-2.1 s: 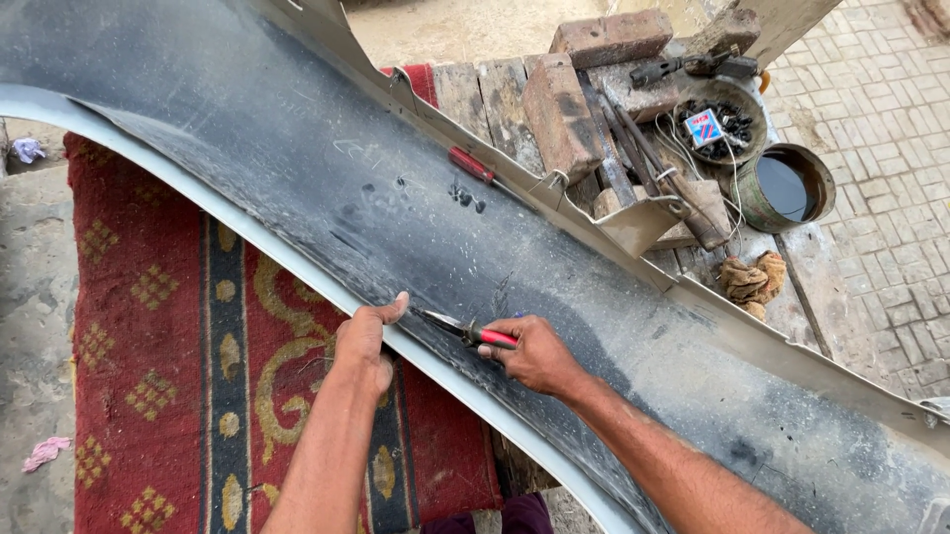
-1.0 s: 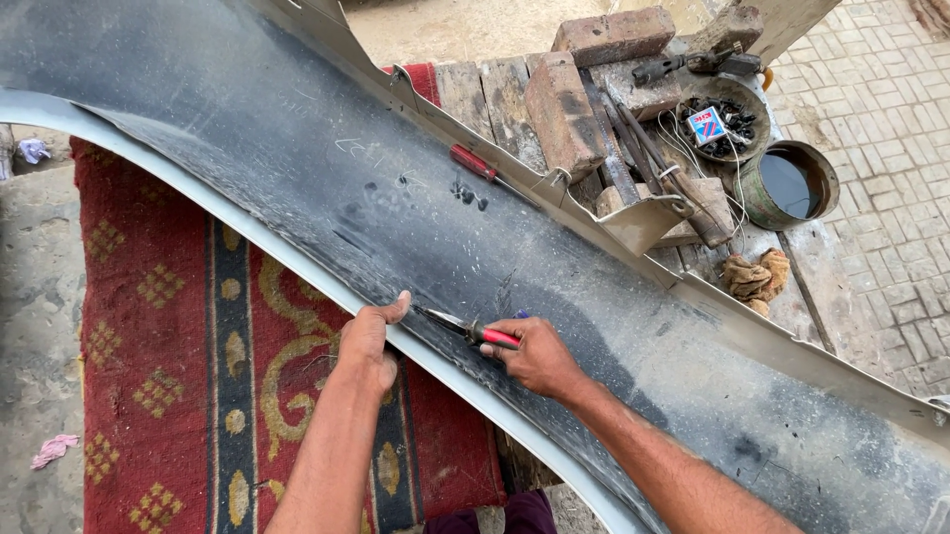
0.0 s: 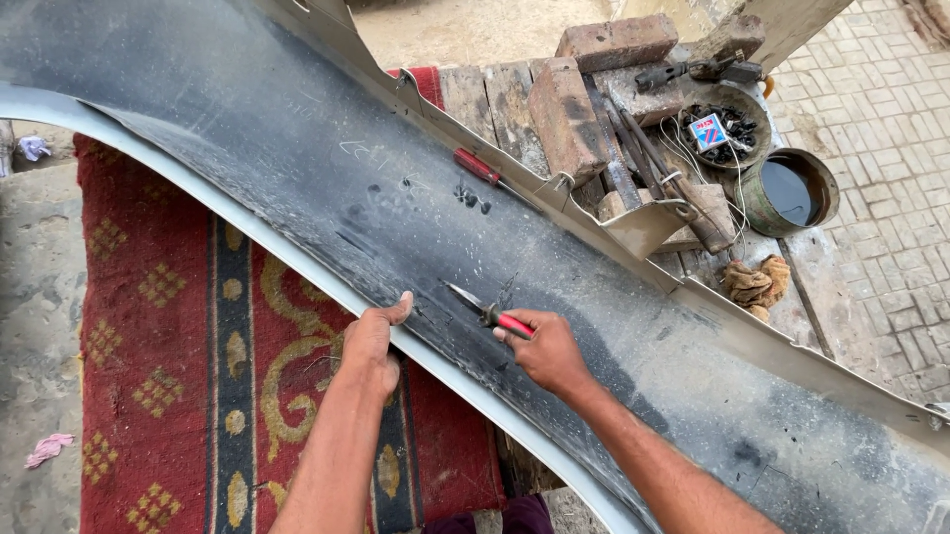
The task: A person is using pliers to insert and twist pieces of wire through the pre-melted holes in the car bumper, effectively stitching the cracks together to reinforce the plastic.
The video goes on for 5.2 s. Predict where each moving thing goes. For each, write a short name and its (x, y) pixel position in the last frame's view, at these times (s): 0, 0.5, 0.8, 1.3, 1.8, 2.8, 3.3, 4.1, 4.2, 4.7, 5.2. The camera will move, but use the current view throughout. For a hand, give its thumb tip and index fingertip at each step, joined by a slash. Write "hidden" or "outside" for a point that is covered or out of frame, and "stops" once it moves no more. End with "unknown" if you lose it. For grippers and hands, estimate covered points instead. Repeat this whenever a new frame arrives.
red-handled needle-nose pliers: (491, 316) (493, 332) (492, 328) (476, 335) (474, 333) (521, 347) stops
right hand: (496, 338)/(493, 325) (523, 366)/(509, 323) (515, 362)/(502, 327) (508, 363)/(486, 330) (509, 358)/(484, 326) (730, 189)/(745, 201) (830, 134)/(799, 159) (456, 327)/(429, 293) (454, 331)/(424, 299) (418, 293)/(420, 319) (424, 287)/(427, 289)

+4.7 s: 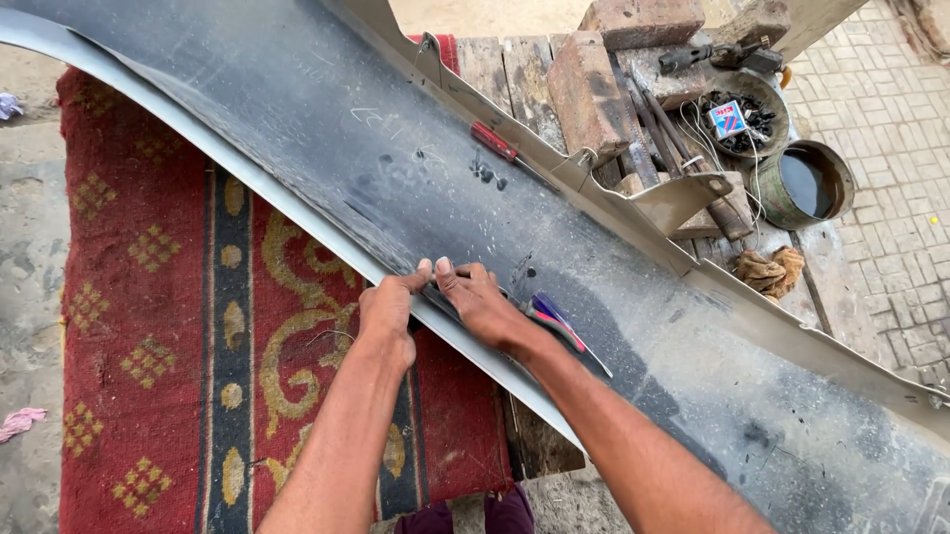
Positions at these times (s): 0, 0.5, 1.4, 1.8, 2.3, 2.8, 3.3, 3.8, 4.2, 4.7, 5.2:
red-handled needle-nose pliers: (542, 319) (542, 319) (542, 319) (542, 319) (542, 319) (542, 319) (542, 319) (542, 319) (542, 319) (521, 313) (524, 315)
right hand: (437, 263)/(432, 294) (449, 255)/(443, 262) (474, 228)/(466, 239) (462, 239)/(436, 257) (459, 245)/(454, 246) (447, 253)/(421, 271) (489, 239)/(477, 235) (466, 245)/(464, 237) (502, 241)/(483, 257) (517, 333)/(526, 299) (533, 329)/(537, 309)

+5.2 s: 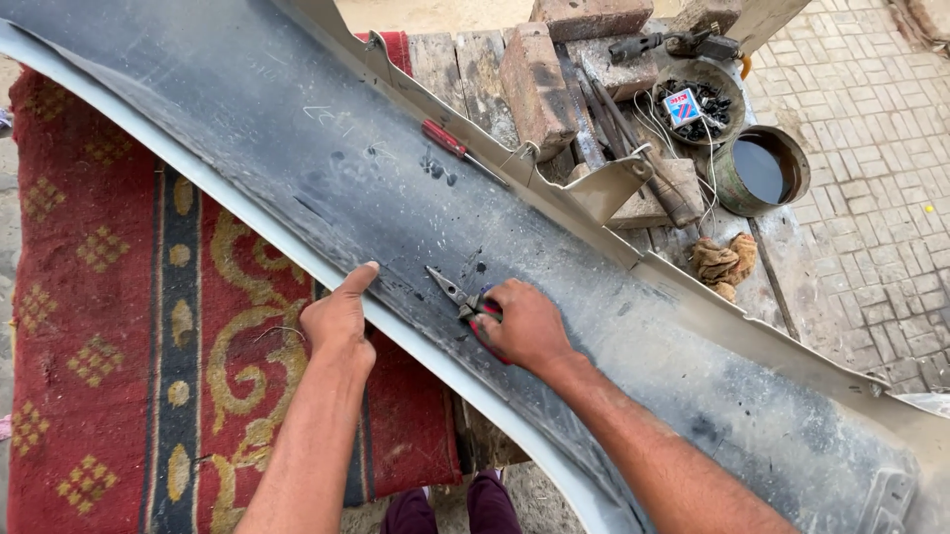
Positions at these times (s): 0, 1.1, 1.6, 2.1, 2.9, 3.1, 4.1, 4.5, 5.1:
red-handled needle-nose pliers: (466, 306) (460, 305) (427, 317) (417, 320) (397, 276) (439, 296) (419, 316) (507, 232) (674, 52)
red-handled screwdriver: (457, 148) (457, 148) (457, 148) (457, 148) (367, 249) (420, 284) (469, 315) stops
left hand: (382, 267)/(345, 294) (357, 275)/(349, 309) (353, 308)/(352, 316) (362, 301)/(360, 304) (367, 299)/(363, 306) (365, 318)/(362, 323) (397, 321)/(376, 311) (384, 324)/(363, 315) (386, 325)/(364, 308)
right hand: (481, 320)/(487, 300) (459, 329)/(483, 312) (439, 343)/(451, 336) (431, 337)/(444, 346) (413, 299)/(424, 275) (463, 337)/(474, 303) (447, 344)/(451, 340) (535, 282)/(533, 296) (677, 78)/(680, 79)

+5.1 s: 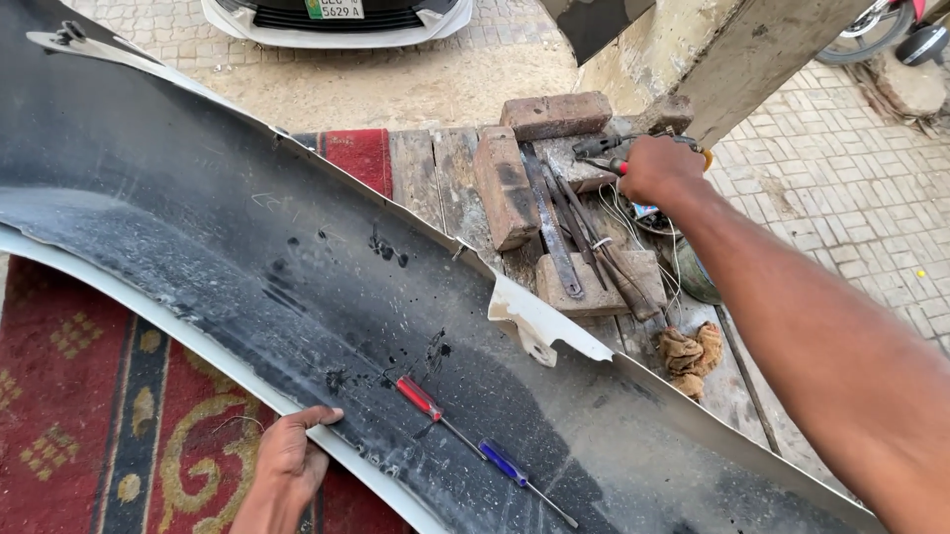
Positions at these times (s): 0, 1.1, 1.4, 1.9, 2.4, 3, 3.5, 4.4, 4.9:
red-handled needle-nose pliers: (617, 168) (587, 160) (599, 165) (601, 173) (603, 169) (598, 164) (595, 164) (597, 165) (424, 182)
left hand: (341, 421)/(321, 402) (345, 420)/(316, 417) (344, 418)/(309, 416) (344, 424)/(325, 410) (343, 423)/(317, 420) (344, 421)/(306, 424) (345, 421)/(306, 427) (343, 424)/(318, 419) (342, 425)/(327, 410)
right hand: (628, 184)/(632, 184) (594, 175)/(607, 172) (623, 183)/(619, 188) (621, 187)/(624, 197) (628, 181)/(620, 184) (625, 176)/(613, 175) (612, 175)/(608, 174) (608, 174)/(609, 188) (442, 224)/(425, 196)

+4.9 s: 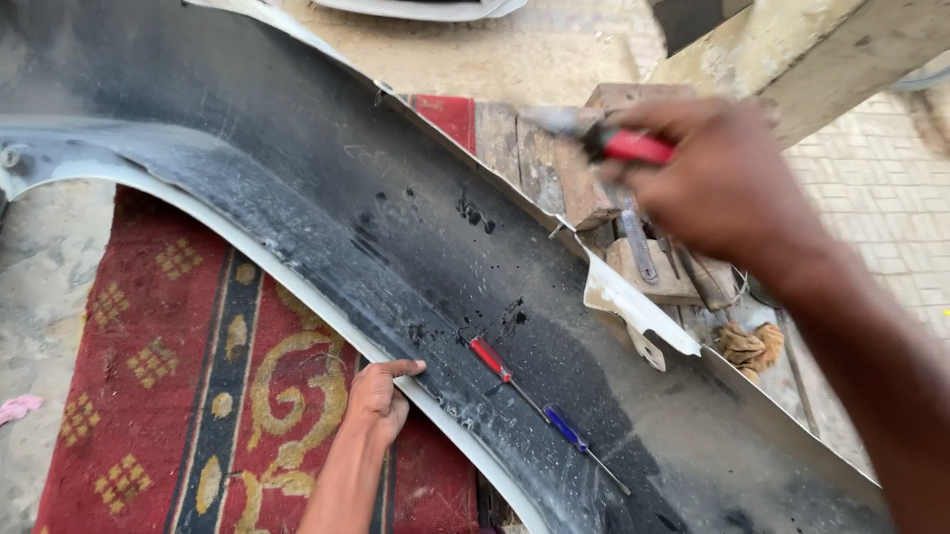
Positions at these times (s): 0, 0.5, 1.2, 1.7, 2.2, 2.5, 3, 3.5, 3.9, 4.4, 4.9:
red-handled needle-nose pliers: (601, 139) (460, 348) (447, 353) (434, 351) (435, 351) (434, 351) (433, 350) (457, 356) (472, 376) stops
right hand: (613, 181)/(594, 153) (473, 373)/(481, 364) (458, 379)/(472, 369) (452, 373)/(457, 371) (449, 374)/(452, 367) (451, 374)/(453, 368) (452, 372)/(453, 372) (476, 384)/(481, 371) (469, 403)/(471, 376) (467, 401)/(471, 373) (475, 404)/(473, 375)

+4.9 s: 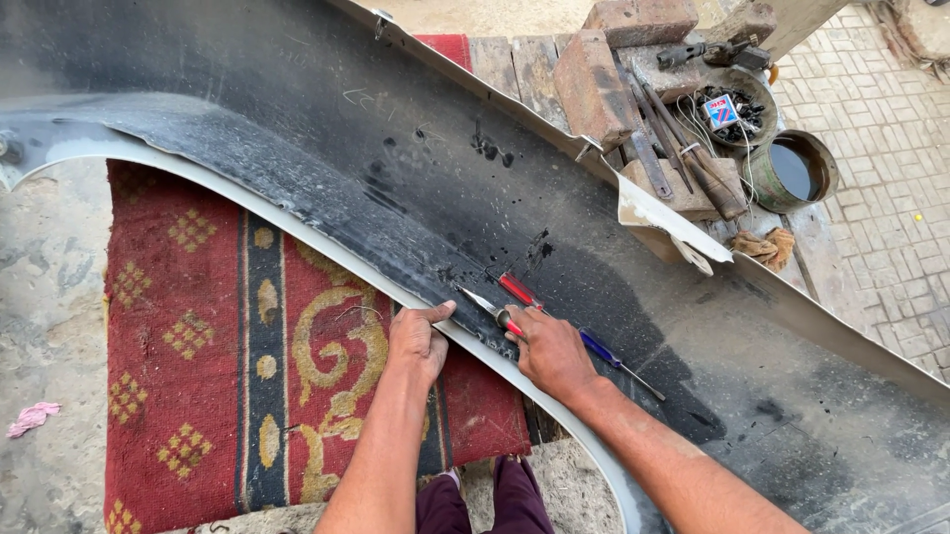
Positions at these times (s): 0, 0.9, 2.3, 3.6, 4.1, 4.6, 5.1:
red-handled needle-nose pliers: (502, 317) (500, 313) (503, 316) (529, 328) (538, 326) stops
right hand: (513, 338)/(505, 312) (528, 335)/(509, 308) (534, 339)/(507, 307) (545, 363)/(552, 323) (891, 179)/(876, 204) (752, 175)/(773, 185) (840, 62)/(793, 78)

